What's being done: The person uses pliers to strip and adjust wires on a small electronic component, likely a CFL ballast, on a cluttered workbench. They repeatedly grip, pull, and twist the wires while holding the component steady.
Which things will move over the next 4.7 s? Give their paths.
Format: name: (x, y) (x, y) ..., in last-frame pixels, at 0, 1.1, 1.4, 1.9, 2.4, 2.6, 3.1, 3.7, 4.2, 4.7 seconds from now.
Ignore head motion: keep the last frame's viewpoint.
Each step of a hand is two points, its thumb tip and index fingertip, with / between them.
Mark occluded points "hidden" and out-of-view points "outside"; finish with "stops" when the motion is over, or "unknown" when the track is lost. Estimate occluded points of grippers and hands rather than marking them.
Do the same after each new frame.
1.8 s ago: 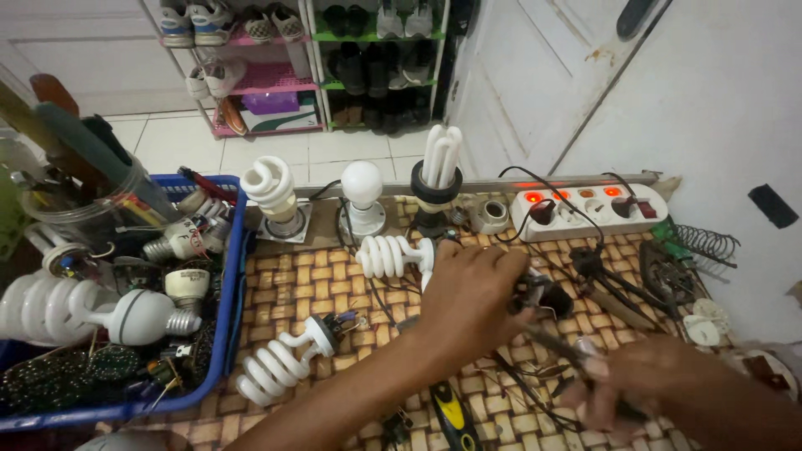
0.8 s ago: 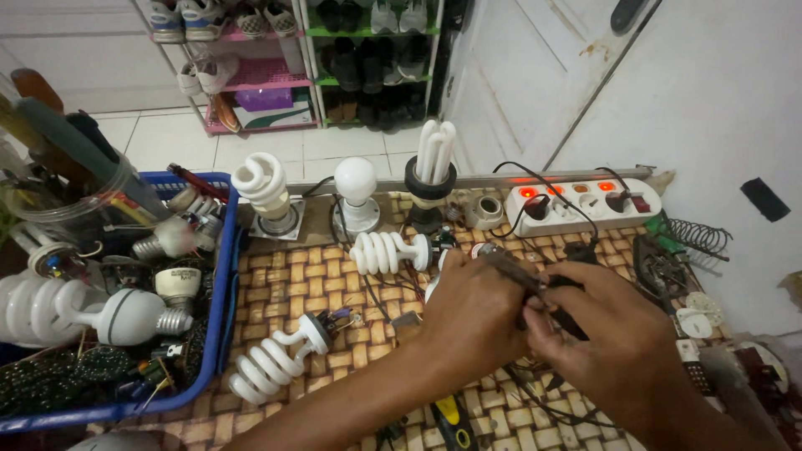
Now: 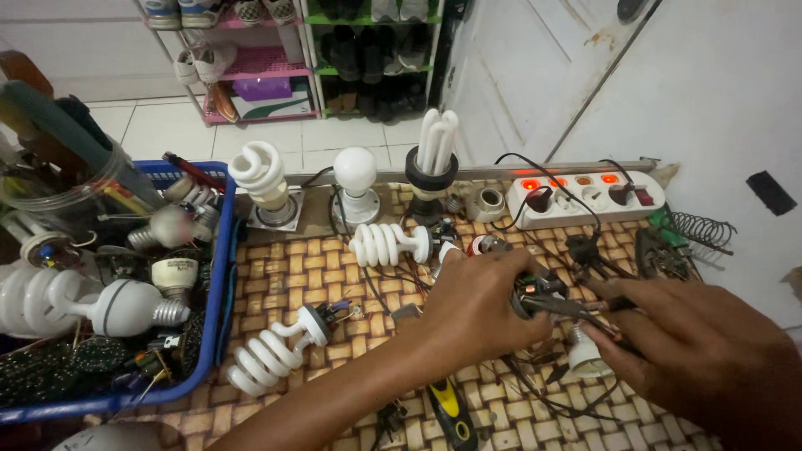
left hand: (542, 313)/(539, 282) (547, 318)/(539, 290) (547, 322)/(538, 290) (548, 322)/(537, 287) (545, 322)/(537, 289) (546, 323)/(539, 288) (541, 312)/(522, 293) (544, 317)/(530, 292) (556, 321)/(542, 284) (553, 322)/(538, 294)
right hand: (591, 342)/(605, 331) (592, 343)/(615, 325) (593, 340)/(624, 329) (596, 344)/(638, 343) (590, 339)/(630, 341) (592, 340)/(636, 347) (588, 351)/(623, 350) (592, 349)/(612, 329) stops

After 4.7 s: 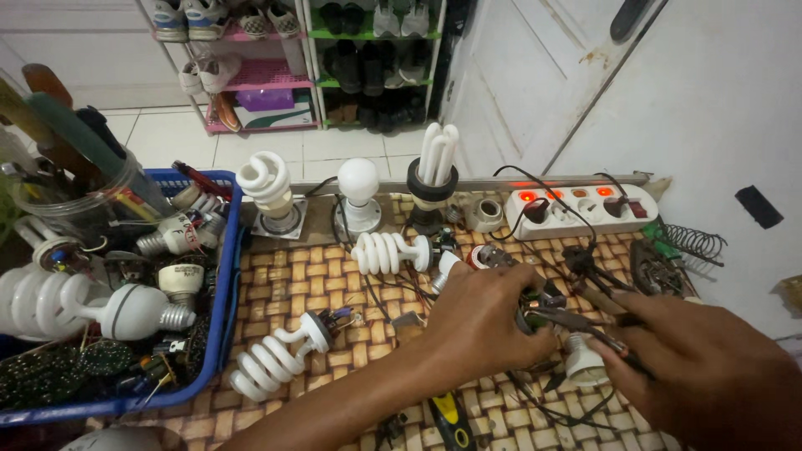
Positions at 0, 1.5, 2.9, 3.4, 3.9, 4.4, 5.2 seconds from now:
black-handled needle-nose pliers: (589, 327) (587, 330) (585, 337) (574, 335) (573, 319) (564, 311) (573, 308)
opened CFL bulb with exposed ballast and dangling screw base: (530, 308) (533, 308) (535, 311) (534, 305) (526, 296) (521, 286) (517, 287)
left hand: (550, 329)/(535, 302) (551, 328)/(530, 307) (554, 328)/(542, 301) (541, 320)/(525, 300) (531, 313)/(514, 285) (533, 287)/(514, 273) (536, 297)/(523, 269)
right hand: (597, 357)/(608, 337) (596, 363)/(639, 375) (600, 367)/(639, 383) (607, 351)/(637, 373) (568, 355)/(586, 349) (564, 316)/(636, 385) (588, 346)/(597, 308)

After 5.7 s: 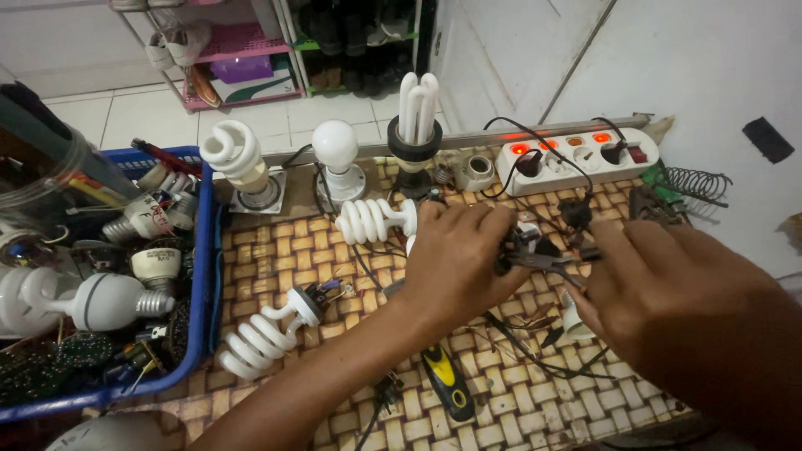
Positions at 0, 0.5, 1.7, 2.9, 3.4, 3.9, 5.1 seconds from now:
black-handled needle-nose pliers: (559, 266) (563, 272) (537, 261) (583, 282) (585, 288) (588, 297) (590, 300)
opened CFL bulb with exposed ballast and dangling screw base: (511, 248) (513, 252) (515, 276) (528, 270) (531, 274) stops
left hand: (525, 261)/(504, 229) (534, 264)/(511, 230) (535, 276)/(519, 253) (547, 290)/(533, 249) (546, 294)/(527, 260) (545, 296)/(526, 258) (546, 295)/(529, 264)
right hand: (575, 294)/(611, 270) (568, 298)/(619, 325) (531, 291)/(538, 257) (608, 321)/(616, 289) (603, 326)/(644, 308) (594, 319)/(649, 322) (601, 335)/(652, 331)

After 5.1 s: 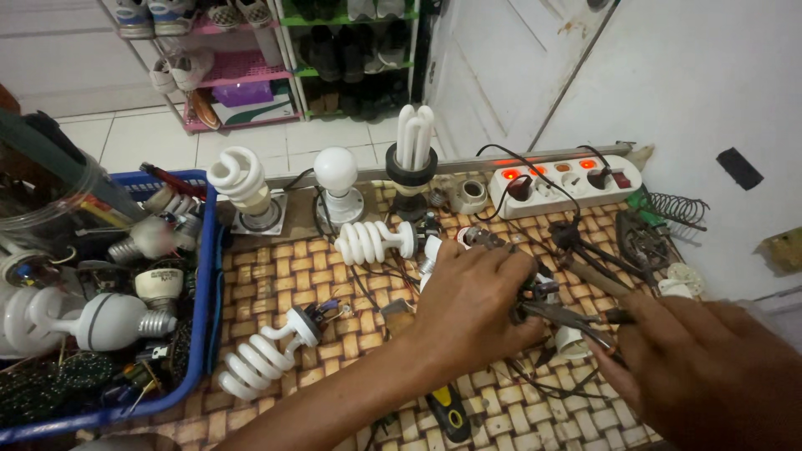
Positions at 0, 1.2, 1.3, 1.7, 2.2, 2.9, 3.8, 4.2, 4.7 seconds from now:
black-handled needle-nose pliers: (579, 322) (571, 318) (573, 317) (600, 297) (583, 309) (583, 320) hidden hidden hidden
opened CFL bulb with exposed ballast and dangling screw base: (526, 301) (528, 289) (523, 287) (530, 299) (530, 304) (532, 308) (543, 304) (525, 280) (464, 240)
left hand: (537, 317)/(520, 287) (536, 293)/(510, 285) (530, 309)/(511, 277) (554, 315)/(540, 284) (549, 319)/(534, 289) (543, 327)/(525, 292) (565, 343)/(571, 272) (547, 319)/(546, 260) (484, 260)/(479, 211)
right hand: (590, 356)/(638, 352) (575, 318)/(608, 395) (570, 313)/(602, 386) (617, 321)/(626, 301) (599, 339)/(624, 316) (593, 346)/(655, 356) (599, 325)/(597, 288) (589, 307)/(594, 278) (515, 283)/(523, 202)

